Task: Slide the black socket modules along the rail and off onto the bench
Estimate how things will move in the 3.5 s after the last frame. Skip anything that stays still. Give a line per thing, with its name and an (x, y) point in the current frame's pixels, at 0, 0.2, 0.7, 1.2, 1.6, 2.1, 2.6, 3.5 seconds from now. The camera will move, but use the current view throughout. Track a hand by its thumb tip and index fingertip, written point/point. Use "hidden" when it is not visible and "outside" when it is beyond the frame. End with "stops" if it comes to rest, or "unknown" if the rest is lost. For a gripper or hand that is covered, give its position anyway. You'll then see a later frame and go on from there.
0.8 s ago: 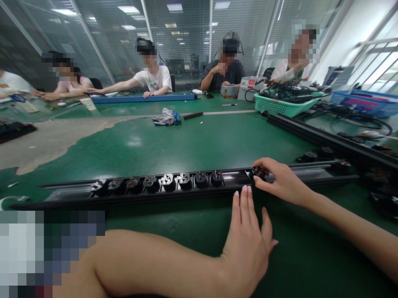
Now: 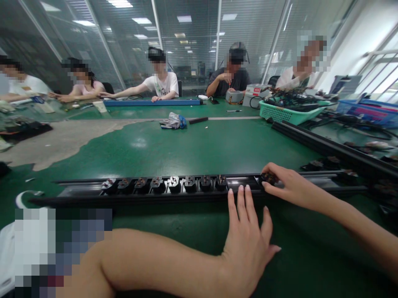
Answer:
black socket module: (268, 178) (266, 179) (273, 181) (273, 180) (276, 181) (284, 179) (285, 179) hidden
left hand: (278, 247)/(267, 209) (280, 243)/(270, 203) (215, 188)/(215, 167) (204, 186)/(202, 178) (256, 179)/(234, 179) (225, 181)/(207, 179) stops
right hand: (262, 184)/(263, 180) (259, 184)/(263, 180) (264, 184)/(265, 180) (265, 185)/(267, 180) (267, 184)/(268, 179) (274, 182)/(277, 178) (273, 182)/(277, 178) unknown

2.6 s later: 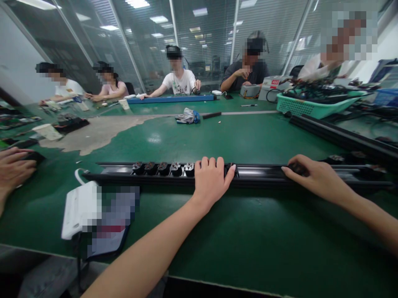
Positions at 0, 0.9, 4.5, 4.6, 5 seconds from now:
black socket module: (297, 169) hidden (347, 160) (348, 160) (353, 159)

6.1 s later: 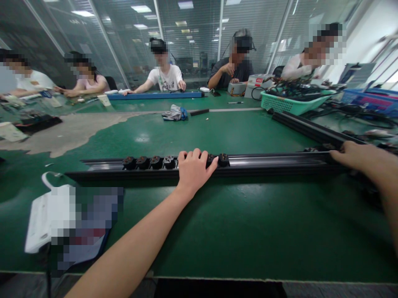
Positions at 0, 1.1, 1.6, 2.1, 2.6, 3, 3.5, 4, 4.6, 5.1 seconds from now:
black socket module: (341, 151) (363, 152) hidden hidden hidden hidden hidden hidden hidden hidden
right hand: (327, 151)/(341, 153) (347, 146)/(368, 150) unknown

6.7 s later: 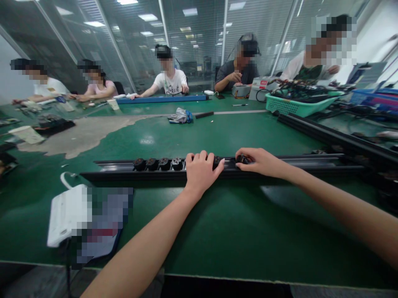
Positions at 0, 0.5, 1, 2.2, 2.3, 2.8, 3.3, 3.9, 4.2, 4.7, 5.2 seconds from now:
black socket module: (243, 161) (245, 161) (250, 161) (255, 159) (255, 159) (259, 159) (260, 159) (264, 159) stops
right hand: (238, 166)/(237, 162) (241, 165)/(239, 162) (246, 165)/(244, 162) (248, 164)/(250, 159) (248, 164)/(251, 159) (252, 164)/(255, 160) (251, 162)/(256, 159) (255, 161)/(262, 158) (254, 161)/(262, 158) (257, 160)/(264, 158) (257, 161)/(265, 158)

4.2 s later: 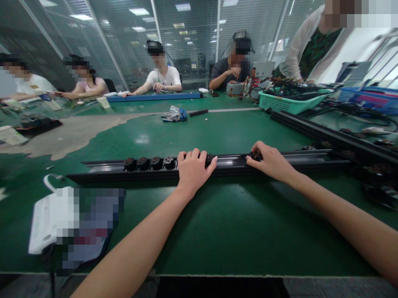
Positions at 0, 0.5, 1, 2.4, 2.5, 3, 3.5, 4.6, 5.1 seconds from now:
black socket module: (256, 156) (258, 155) (258, 156) (265, 155) (267, 155) (272, 154) (274, 154) (282, 154) (284, 153)
right hand: (246, 158)/(254, 155) (249, 157)/(256, 155) (248, 158)/(257, 154) (257, 157)/(263, 155) (258, 157)/(264, 155) (261, 156)/(268, 154) (264, 156)/(272, 155) (272, 153)/(279, 154) (274, 156)/(280, 154)

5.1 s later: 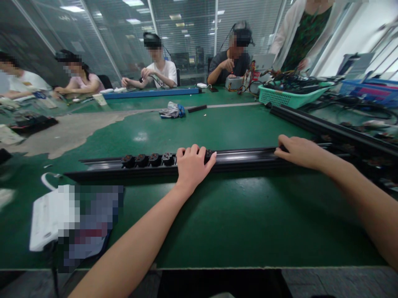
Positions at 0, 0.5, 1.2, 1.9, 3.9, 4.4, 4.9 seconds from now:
black socket module: (284, 148) (286, 148) (291, 148) (297, 148) (317, 145) (330, 144) (343, 144)
right hand: (273, 151)/(280, 149) (276, 152)/(281, 150) (278, 150)/(286, 148) (285, 151)/(291, 147) (300, 147)/(313, 148) (311, 145)/(327, 146) (323, 145)/(337, 146)

